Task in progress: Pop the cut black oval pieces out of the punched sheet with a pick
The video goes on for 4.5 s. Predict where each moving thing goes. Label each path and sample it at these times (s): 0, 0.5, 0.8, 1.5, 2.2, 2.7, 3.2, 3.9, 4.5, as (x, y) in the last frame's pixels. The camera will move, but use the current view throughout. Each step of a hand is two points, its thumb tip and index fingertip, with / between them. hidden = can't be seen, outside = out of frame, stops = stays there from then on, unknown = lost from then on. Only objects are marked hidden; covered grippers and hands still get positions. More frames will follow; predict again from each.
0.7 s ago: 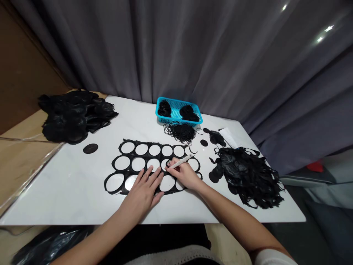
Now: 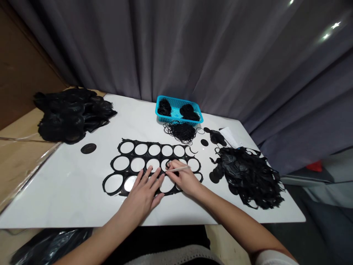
white pick tool: (178, 169) (194, 137) (182, 142) (173, 161) (183, 134) (163, 150) (164, 150) (196, 129) (163, 163)
left hand: (162, 191)/(166, 175) (162, 189)/(164, 174) (160, 170)/(165, 159) (160, 171)/(165, 159) (149, 170)/(151, 157) (149, 174)/(152, 160) (149, 173)/(152, 161) (148, 173)/(150, 160) (147, 194)/(150, 177)
right hand: (166, 173)/(169, 177) (187, 137)/(191, 140) (169, 148)/(174, 150) (172, 153)/(171, 156) (167, 136)/(173, 139) (152, 154)/(157, 156) (153, 154)/(158, 157) (183, 129)/(186, 133) (150, 171)/(157, 173)

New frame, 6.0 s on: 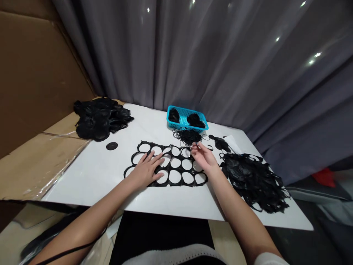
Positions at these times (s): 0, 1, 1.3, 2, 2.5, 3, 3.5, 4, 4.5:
white pick tool: (197, 146) (176, 176) (175, 178) (170, 160) (165, 176) (158, 202) (179, 139) (176, 155) (175, 142)
bunch of thin black rings: hidden hidden hidden hidden (152, 179) (155, 177) (167, 151) (167, 166) (163, 147)
left hand: (163, 172)/(165, 159) (159, 198)/(161, 185) (158, 197)/(160, 186) (146, 201)/(153, 189) (145, 201)/(152, 190) (145, 200)/(151, 190) (146, 192)/(149, 189) (152, 186)/(159, 180) (150, 187)/(159, 180)
right hand: (195, 142)/(197, 145) (163, 180)/(165, 184) (173, 169)/(172, 172) (157, 167)/(164, 168) (152, 185)/(157, 187) (153, 189)/(151, 192) (165, 144)/(171, 147) (172, 162)/(175, 163) (163, 142)/(165, 144)

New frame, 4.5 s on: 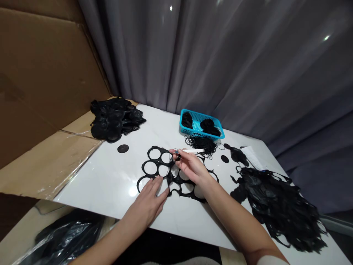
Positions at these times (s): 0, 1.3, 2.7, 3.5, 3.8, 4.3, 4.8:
white pick tool: (190, 151) (173, 187) (172, 170) (177, 131) (175, 134) (166, 152) (168, 146)
bunch of thin black rings: (176, 156) (169, 169) (170, 154) (162, 143) (161, 143) (156, 154) (164, 139)
left hand: (158, 197)/(168, 190) (159, 200)/(166, 191) (164, 177)/(166, 166) (159, 178)/(159, 165) (158, 179)/(158, 167) stops
right hand: (176, 151)/(179, 153) (165, 180)/(165, 183) (169, 159)/(169, 162) (162, 138)/(167, 138) (160, 139)/(164, 140) (155, 159)/(160, 161) (164, 143)/(163, 147)

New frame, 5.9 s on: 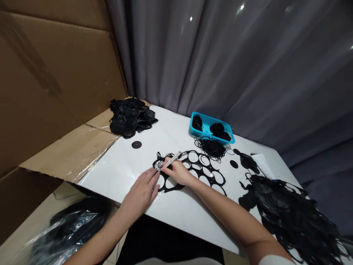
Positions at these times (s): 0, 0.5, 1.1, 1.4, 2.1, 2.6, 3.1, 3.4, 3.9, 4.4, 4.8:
white pick tool: (172, 160) (169, 176) (177, 148) (173, 173) (178, 164) (243, 96) (238, 136) (281, 129) (267, 129) (264, 130) (240, 171)
bunch of thin black rings: (161, 163) (164, 161) (166, 163) (159, 177) (164, 171) (223, 103) (205, 153) (241, 134) (235, 132) (233, 133) (218, 141)
left hand: (159, 184)/(162, 174) (158, 184)/(161, 174) (153, 186)/(157, 179) (154, 202)/(158, 193) (154, 202)/(159, 194) (153, 200)/(156, 196) (212, 161)/(212, 136) (236, 132)/(241, 131) (224, 127)/(237, 126) (230, 129)/(234, 126) (229, 127)/(221, 116)
right hand: (161, 168)/(165, 170) (161, 173)/(162, 177) (162, 158)/(169, 159) (159, 182)/(165, 184) (165, 169)/(170, 169) (216, 97)/(222, 98) (223, 150)/(221, 149) (267, 127)/(260, 134) (257, 128)/(254, 133) (253, 131)/(249, 137) (221, 166)/(227, 172)

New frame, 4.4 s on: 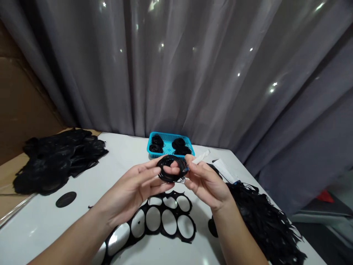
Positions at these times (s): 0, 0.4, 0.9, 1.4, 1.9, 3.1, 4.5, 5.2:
white pick tool: (199, 158) (186, 221) (179, 205) (174, 215) (190, 176) (172, 157) (185, 147) (278, 197)
bunch of thin black rings: (172, 169) (158, 183) (163, 176) (163, 181) (162, 175) (157, 176) hidden hidden
left hand: (165, 168)/(174, 158) (165, 164)/(161, 148) (171, 184)/(160, 143) (169, 205)/(151, 136) (167, 174)/(169, 173) (147, 184)/(147, 180) (138, 206)/(132, 210) (60, 164)/(57, 158)
right hand: (188, 164)/(191, 168) (164, 222)/(172, 227) (169, 191)/(160, 194) (161, 189)/(152, 184) (176, 199)/(179, 197) (162, 168)/(167, 167) (173, 155)/(172, 156) (265, 195)/(268, 204)

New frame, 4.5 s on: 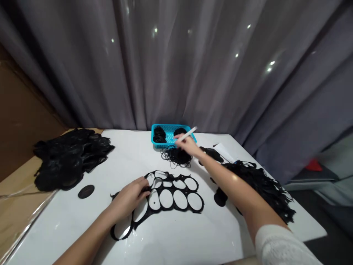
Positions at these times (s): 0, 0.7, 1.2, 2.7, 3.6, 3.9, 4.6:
white pick tool: (186, 135) (271, 167) (279, 165) (292, 258) (215, 178) (205, 167) (206, 168)
black sheet with filled ovals: hidden hidden hidden outside (162, 202) (156, 199) (156, 199)
left hand: (151, 190)/(146, 193) (72, 162)/(66, 157) (63, 150)/(60, 150) unknown
right hand: (176, 143)/(174, 144) (260, 168)/(263, 174) (268, 161)/(272, 170) (240, 229)/(259, 226) (206, 156)/(202, 161) (197, 163)/(193, 171) (196, 175)/(199, 175)

